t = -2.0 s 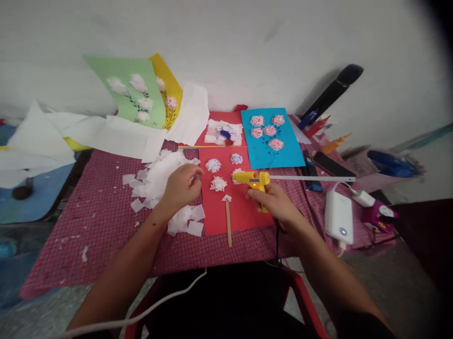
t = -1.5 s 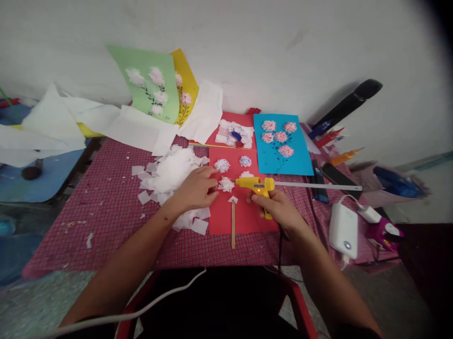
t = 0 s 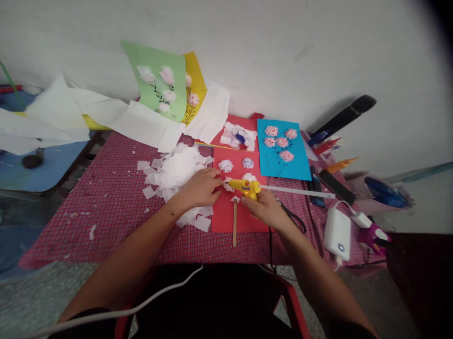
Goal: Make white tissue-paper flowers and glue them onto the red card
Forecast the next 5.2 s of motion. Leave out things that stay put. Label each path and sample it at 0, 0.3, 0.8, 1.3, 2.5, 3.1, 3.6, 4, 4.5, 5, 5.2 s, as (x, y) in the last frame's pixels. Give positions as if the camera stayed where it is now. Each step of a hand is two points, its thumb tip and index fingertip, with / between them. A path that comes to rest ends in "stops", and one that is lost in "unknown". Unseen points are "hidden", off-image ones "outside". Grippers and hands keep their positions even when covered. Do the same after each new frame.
yellow hot glue gun: (247, 188) (249, 189) (249, 189) (247, 189) (254, 184) (249, 180) (248, 175) (242, 176) (250, 175) (250, 175) (244, 172)
left hand: (219, 190)/(221, 189) (219, 190)/(222, 189) (219, 190)/(220, 189) (219, 190)/(221, 190) (218, 190)/(223, 187) (217, 188)/(221, 188) (216, 188)/(221, 188) (216, 188)/(221, 187) (214, 184)/(226, 175) (215, 183)/(224, 179) (214, 183)/(221, 180)
right hand: (239, 198)/(242, 202) (242, 198)/(239, 199) (241, 198)/(241, 202) (240, 199)/(241, 203) (248, 195)/(250, 201) (242, 191)/(248, 198) (243, 189)/(246, 195) (239, 188)/(243, 191) (246, 188)/(252, 196) (246, 188)/(251, 194) (241, 185)/(247, 189)

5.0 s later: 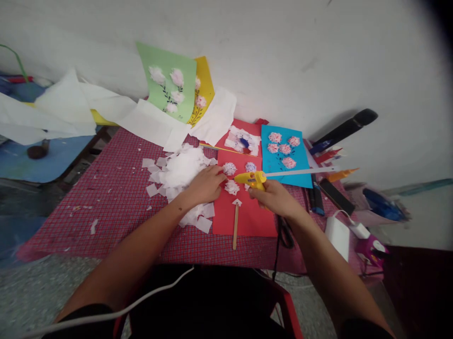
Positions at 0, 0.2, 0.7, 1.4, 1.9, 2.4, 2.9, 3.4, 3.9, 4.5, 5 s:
yellow hot glue gun: (253, 179) (248, 175) (244, 175) (242, 176) (249, 173) (276, 199) (271, 203) (271, 203) (273, 202) (275, 202) (294, 206)
left hand: (218, 185)/(227, 182) (217, 184)/(224, 183) (217, 184)/(224, 182) (216, 184)/(221, 182) (217, 184)/(221, 183) (220, 186)/(223, 187) (222, 192)/(223, 193) (223, 189)/(223, 192) (223, 191)/(224, 192) (222, 176)/(216, 182) (218, 164)/(216, 167)
right hand: (249, 191)/(254, 198) (245, 188)/(250, 193) (242, 188)/(249, 192) (242, 188)/(248, 192) (246, 186)/(253, 192) (267, 205)/(262, 206) (262, 210)/(257, 209) (264, 209)/(257, 210) (266, 207)/(260, 209) (268, 206)/(260, 208) (284, 210)/(276, 206)

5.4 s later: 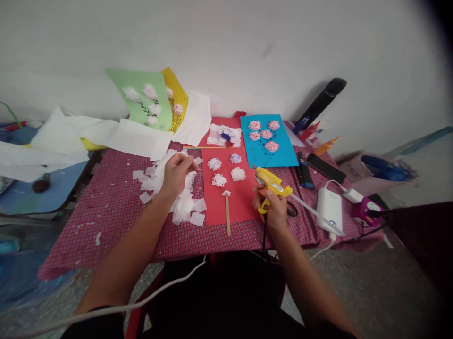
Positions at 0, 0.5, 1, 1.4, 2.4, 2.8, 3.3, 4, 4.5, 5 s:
yellow hot glue gun: (274, 185) (271, 185) (268, 186) (266, 186) (259, 187) (258, 186) (257, 187) (239, 198) (224, 201) (231, 197)
left hand: (194, 157)/(188, 164) (200, 160)/(197, 166) (210, 178)/(206, 180) (212, 179)/(208, 180) (205, 184)/(207, 178) (204, 187)/(209, 186) (203, 191)/(216, 188) (204, 190)/(217, 182) (204, 190)/(217, 182) (203, 189)/(214, 185)
right hand: (265, 190)/(260, 188) (263, 191)/(258, 189) (260, 191)/(255, 190) (258, 192)/(254, 191) (252, 194)/(248, 193) (251, 193)/(247, 193) (250, 194)/(247, 194) (234, 207)/(235, 210) (224, 211)/(225, 208) (227, 206)/(229, 209)

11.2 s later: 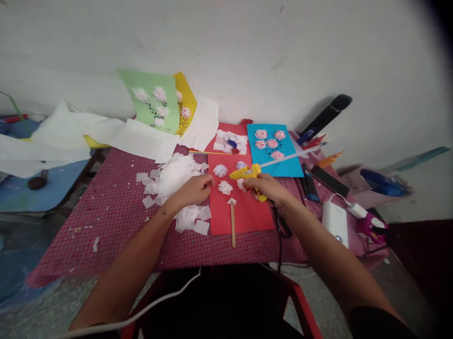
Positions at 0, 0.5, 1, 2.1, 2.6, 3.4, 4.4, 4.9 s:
yellow hot glue gun: (249, 173) (240, 165) (239, 164) (234, 166) (234, 165) (244, 164) stops
left hand: (208, 189)/(211, 190) (208, 189)/(211, 188) (208, 187)/(212, 188) (210, 191)/(217, 187) (211, 191)/(218, 188) (212, 189)/(221, 180) (213, 190)/(222, 186) (213, 190)/(222, 185)
right hand: (244, 182)/(246, 190) (239, 177)/(244, 183) (238, 176)/(244, 181) (234, 178)/(242, 181) (233, 176)/(242, 179) (242, 176)/(251, 181) stops

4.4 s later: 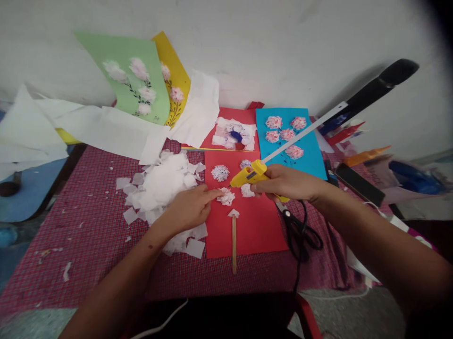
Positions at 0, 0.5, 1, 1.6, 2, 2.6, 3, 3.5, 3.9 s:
yellow hot glue gun: (252, 174) (252, 174) (249, 176) (260, 176) (258, 185) (253, 188) (258, 187) (271, 194) (270, 199)
left hand: (209, 201)/(221, 193) (210, 200)/(222, 192) (210, 200)/(221, 192) (209, 200)/(219, 191) (209, 204)/(223, 196) (209, 205)/(225, 199) (208, 205)/(223, 200) (200, 193)/(209, 194) (212, 206)/(223, 194)
right hand: (249, 190)/(259, 197) (249, 190)/(261, 197) (246, 193)/(258, 197) (255, 194)/(269, 200) (253, 201)/(267, 208) (249, 205)/(258, 208) (253, 206)/(261, 208) (260, 209)/(260, 210) (259, 209)/(255, 210)

